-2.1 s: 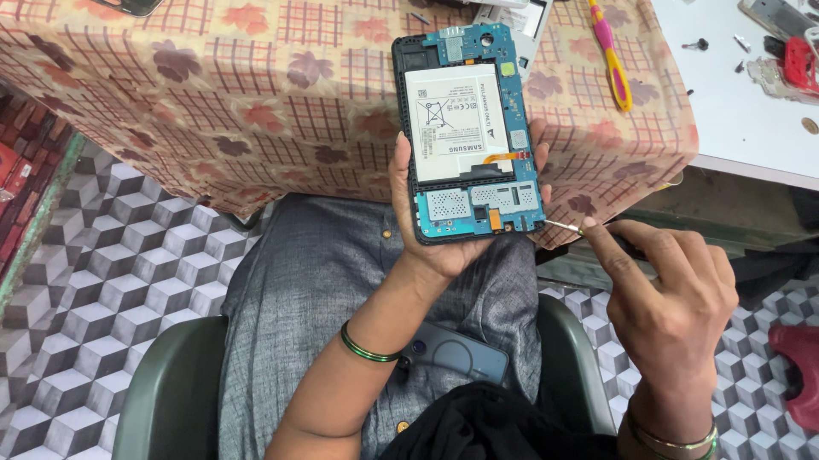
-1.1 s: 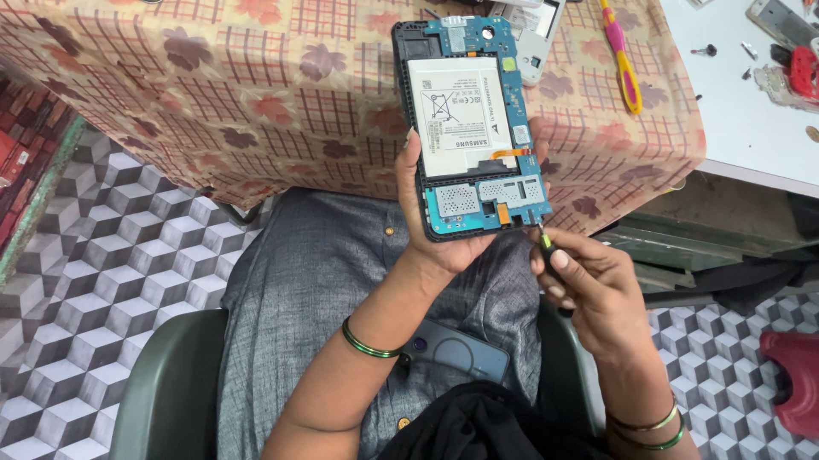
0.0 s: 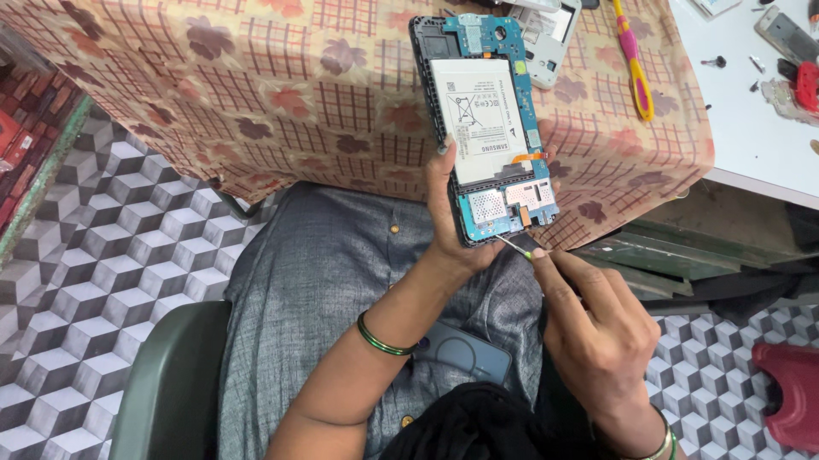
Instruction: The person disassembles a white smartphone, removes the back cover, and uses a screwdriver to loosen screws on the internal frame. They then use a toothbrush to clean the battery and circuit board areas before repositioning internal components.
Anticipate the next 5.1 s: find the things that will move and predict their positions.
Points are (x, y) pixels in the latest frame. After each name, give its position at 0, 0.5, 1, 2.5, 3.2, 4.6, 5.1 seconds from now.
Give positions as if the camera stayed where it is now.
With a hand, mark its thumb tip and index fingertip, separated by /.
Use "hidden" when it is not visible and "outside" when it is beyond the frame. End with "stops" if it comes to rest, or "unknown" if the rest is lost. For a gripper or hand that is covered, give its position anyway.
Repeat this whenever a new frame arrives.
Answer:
opened Samsung device with white battery and blue circuit board: (482, 129) (489, 123) (488, 134) (490, 137) (478, 135) (467, 130) (466, 132)
green and black screwdriver: (550, 271) (544, 269) (524, 278) (502, 335) (487, 320) (518, 305) (499, 283)
left hand: (444, 141)/(520, 120) (446, 142)/(520, 119) (452, 150)/(522, 122) (479, 179)/(525, 141) (461, 180)/(512, 136) (434, 154)/(500, 119) (431, 153)/(505, 116)
right hand: (556, 278)/(537, 249) (549, 274)/(526, 245) (525, 279)/(519, 250) (505, 311)/(502, 280) (485, 309)/(499, 278) (513, 300)/(505, 269) (498, 282)/(503, 253)

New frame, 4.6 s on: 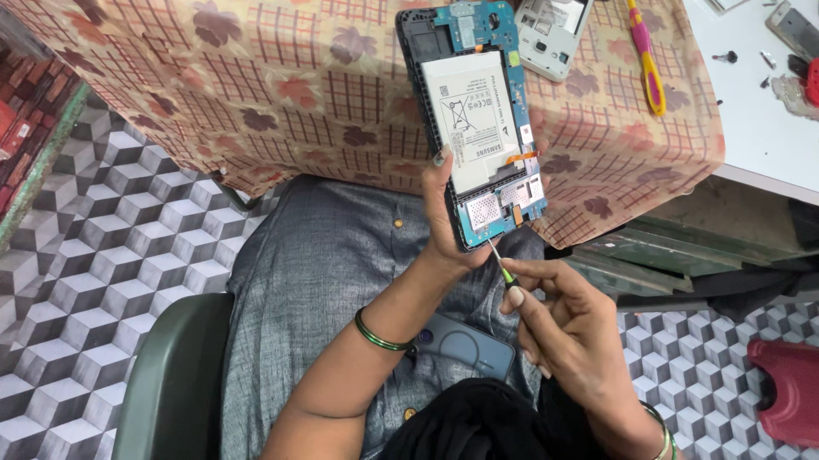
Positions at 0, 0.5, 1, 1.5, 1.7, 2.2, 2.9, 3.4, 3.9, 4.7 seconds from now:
opened Samsung device with white battery and blue circuit board: (473, 124) (472, 126) (479, 123) (491, 122) (496, 127) (504, 129) (512, 133) (493, 99) (537, 56) (535, 38)
green and black screwdriver: (522, 302) (503, 279) (513, 297) (517, 299) (523, 295) (506, 311) (500, 310) (509, 292) (671, 249) (658, 164)
left hand: (440, 148)/(506, 113) (436, 146)/(512, 110) (441, 147)/(512, 108) (447, 150)/(519, 122) (451, 155)/(525, 133) (437, 164)/(533, 134) (448, 175)/(541, 139) (443, 125)/(527, 106) (475, 66)/(582, 58) (469, 53)/(572, 32)
right hand: (518, 296)/(509, 265) (502, 278)/(508, 249) (508, 296)/(498, 263) (511, 281)/(495, 261) (513, 273)/(494, 258) (500, 290)/(486, 269) (497, 305)/(487, 274) (508, 270)/(494, 248) (663, 226)/(664, 199) (621, 147)/(625, 146)

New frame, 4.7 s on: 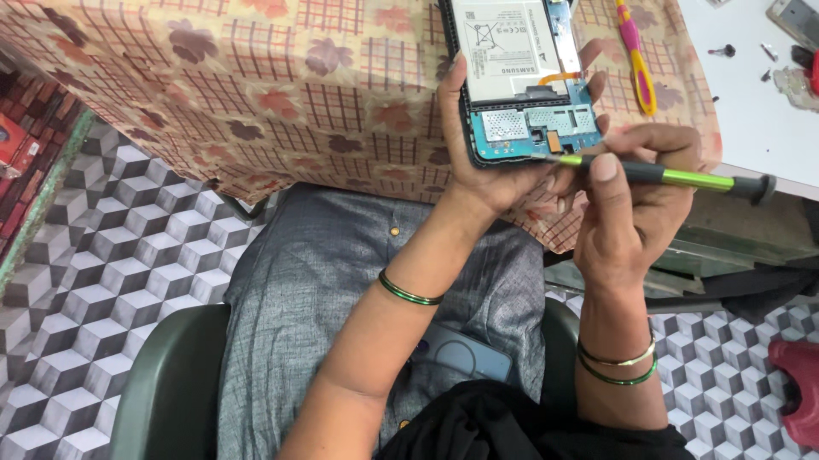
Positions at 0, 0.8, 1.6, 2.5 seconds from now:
green and black screwdriver: (646, 172) (618, 205) (551, 241) (559, 212)
left hand: (453, 62)/(557, 38) (450, 66)/(558, 37) (448, 69)/(554, 40) (460, 84)/(564, 59)
right hand: (607, 156)/(612, 153) (569, 187)/(595, 190) (504, 204)/(538, 201) (527, 189)/(540, 178)

